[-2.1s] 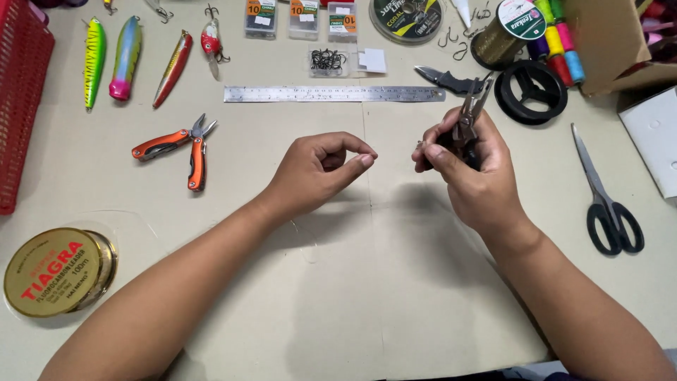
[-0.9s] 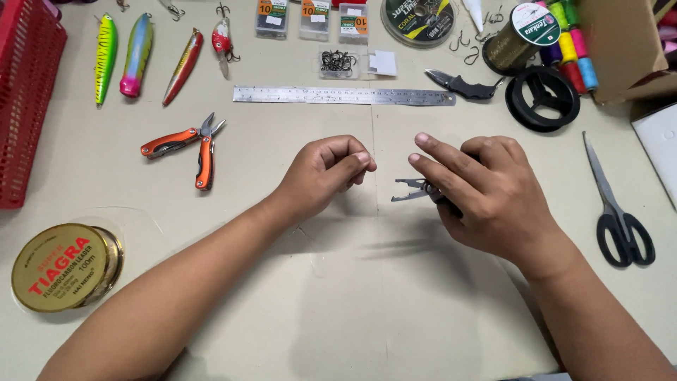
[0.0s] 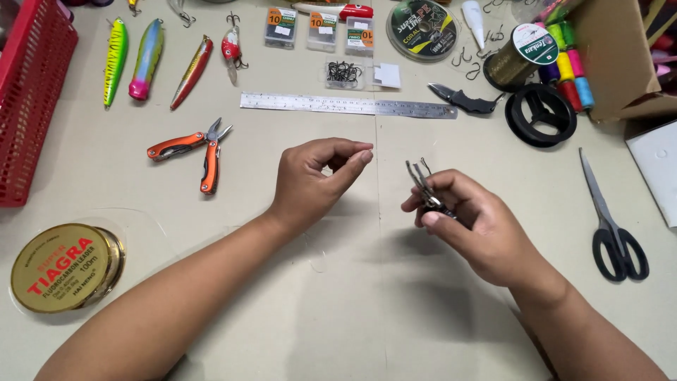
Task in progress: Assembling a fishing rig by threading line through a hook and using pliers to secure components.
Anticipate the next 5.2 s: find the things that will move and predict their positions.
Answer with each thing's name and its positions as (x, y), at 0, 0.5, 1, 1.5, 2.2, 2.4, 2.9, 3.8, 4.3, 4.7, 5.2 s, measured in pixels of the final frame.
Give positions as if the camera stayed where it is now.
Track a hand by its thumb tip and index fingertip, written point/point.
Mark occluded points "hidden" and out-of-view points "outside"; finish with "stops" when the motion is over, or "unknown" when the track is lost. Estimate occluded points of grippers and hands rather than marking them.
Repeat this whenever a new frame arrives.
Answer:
black-handled fishing pliers: (432, 201) (416, 200) (412, 193) (409, 193) (407, 190) stops
clear fishing line: (373, 149) (379, 163) (386, 171) (386, 169) (385, 176) (385, 176) (385, 177) (380, 180) stops
left hand: (366, 155)/(369, 156) (374, 168)/(371, 169) (379, 173)/(380, 172) (379, 170)/(382, 168) (378, 174)/(382, 168) (379, 175)/(382, 169) (379, 179)/(383, 175) (380, 177)/(384, 168) (380, 184)/(382, 170) stops
right hand: (426, 215)/(419, 198) (421, 206)/(406, 199) (406, 207)/(401, 188) (398, 205)/(402, 179) (401, 199)/(407, 169) (401, 197)/(406, 168) (396, 196)/(404, 166) (393, 198)/(410, 168) (393, 198)/(410, 173) stops

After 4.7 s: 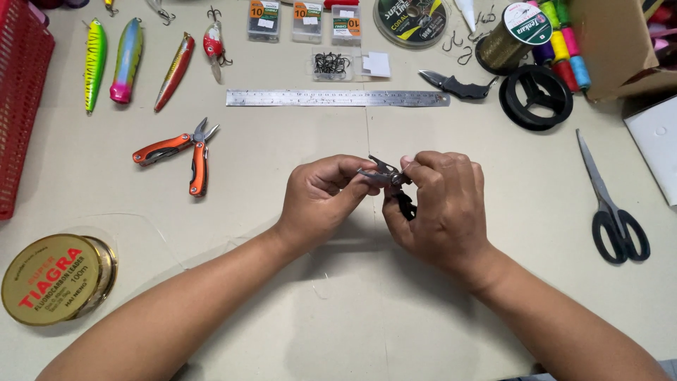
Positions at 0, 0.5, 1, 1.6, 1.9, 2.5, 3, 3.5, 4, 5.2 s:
black-handled fishing pliers: (397, 183) (397, 183) (398, 183) (502, 128) (496, 142) (513, 158) stops
clear fishing line: (373, 179) (374, 178) (375, 179) (355, 141) (347, 136) (347, 136) (352, 139) (345, 136) (353, 140) (371, 166)
left hand: (374, 179)/(378, 166) (370, 179)/(379, 167) (370, 180)/(378, 169) (346, 143)/(352, 146) (340, 136)/(344, 137) (339, 136)/(345, 135) (341, 141)/(344, 141) (335, 136)/(338, 135) (347, 145)/(348, 145) (365, 175)/(364, 171)
right hand: (391, 189)/(405, 168) (393, 188)/(408, 168) (393, 190)/(406, 169) (491, 135)/(496, 123) (489, 149)/(505, 138) (372, 166)/(384, 153) (422, 109)/(415, 110) (422, 129)/(419, 133) (365, 138)/(358, 139) (440, 93)/(435, 91)

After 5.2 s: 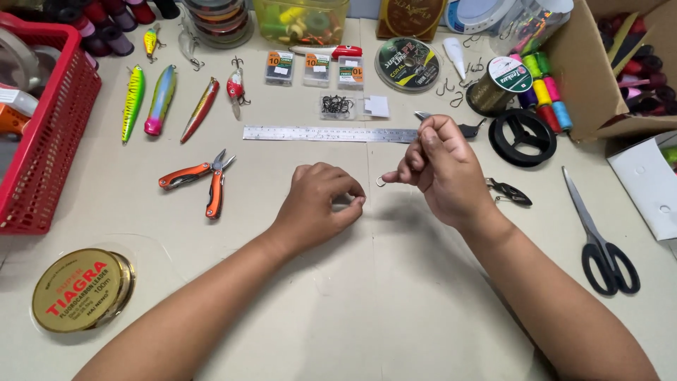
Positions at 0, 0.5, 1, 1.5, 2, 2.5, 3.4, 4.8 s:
small dark fishing hook: hidden hidden hidden hidden hidden hidden (363, 95) (363, 185)
clear fishing line: (366, 194) (374, 185) (342, 210) (340, 207) (340, 209) (339, 210) (343, 207) (367, 199)
left hand: (360, 201)/(360, 198) (356, 209)/(359, 186) (328, 104)/(334, 102) (337, 106)/(342, 103) (313, 86)/(332, 96) (329, 90)/(338, 93) (351, 99)/(361, 83) (359, 190)/(363, 192)
right hand: (425, 132)/(420, 130) (398, 161)/(390, 146) (367, 205)/(354, 201) (368, 203)/(355, 201) (365, 204)/(357, 206) (367, 204)/(354, 202) (367, 199)/(358, 194) (374, 183)/(377, 183)

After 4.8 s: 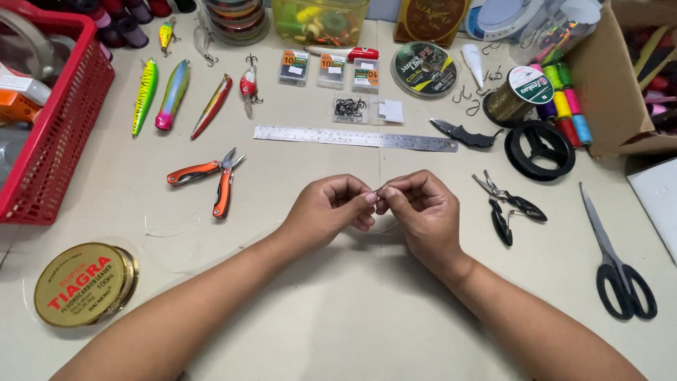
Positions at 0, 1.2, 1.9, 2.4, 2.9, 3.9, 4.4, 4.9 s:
clear fishing line: (381, 206) (373, 196) stops
left hand: (373, 196)/(376, 199) (365, 187)/(369, 192) (364, 197)/(366, 189) (361, 203)/(367, 191) (366, 204)/(370, 183) (359, 191)/(363, 180) (367, 191)/(368, 177) (369, 195)/(372, 180)
right hand: (388, 190)/(391, 190) (389, 190)/(393, 191) (380, 195)/(380, 179) (375, 197)/(374, 188) (375, 194)/(371, 188) (394, 182)/(392, 178) (376, 193)/(373, 189) (375, 191)/(369, 191)

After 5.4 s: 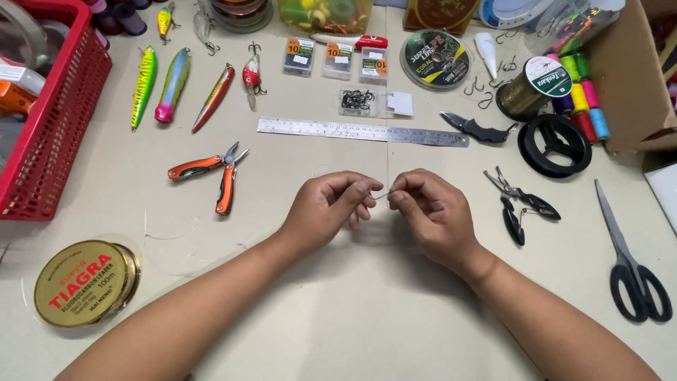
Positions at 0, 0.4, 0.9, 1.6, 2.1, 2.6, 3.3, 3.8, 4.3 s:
left hand: (367, 183)/(376, 189) (375, 199)/(379, 190) (367, 184)/(372, 181) (370, 186)/(371, 179) (370, 188)/(370, 182) (369, 188)/(370, 181) (372, 193)/(370, 187) stops
right hand: (396, 190)/(392, 191) (387, 194)/(385, 194) (386, 209)/(381, 205) (387, 198)/(386, 196) (386, 197)/(388, 199) (385, 199)/(388, 201) (379, 201)/(379, 198) (379, 200)/(388, 189) (393, 199)/(385, 182)

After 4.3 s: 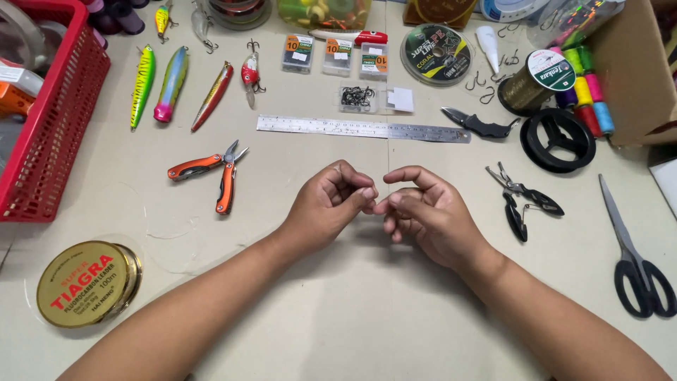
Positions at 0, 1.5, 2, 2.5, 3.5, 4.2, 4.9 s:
small dark fishing hook: (373, 198) hidden (385, 206) (373, 192) (378, 195) (381, 203) (383, 210)
left hand: (369, 193)/(368, 187) (378, 209)/(379, 202) (380, 210)/(387, 202) (368, 182)/(371, 177) (376, 193)/(377, 189) (379, 218)/(385, 215) (377, 217)/(383, 212)
right hand: (394, 198)/(385, 180) (388, 199)/(381, 195) (397, 185)/(389, 185) (376, 203)/(375, 195) (380, 206)/(381, 207) (381, 199)/(382, 199) (388, 188)/(388, 188)

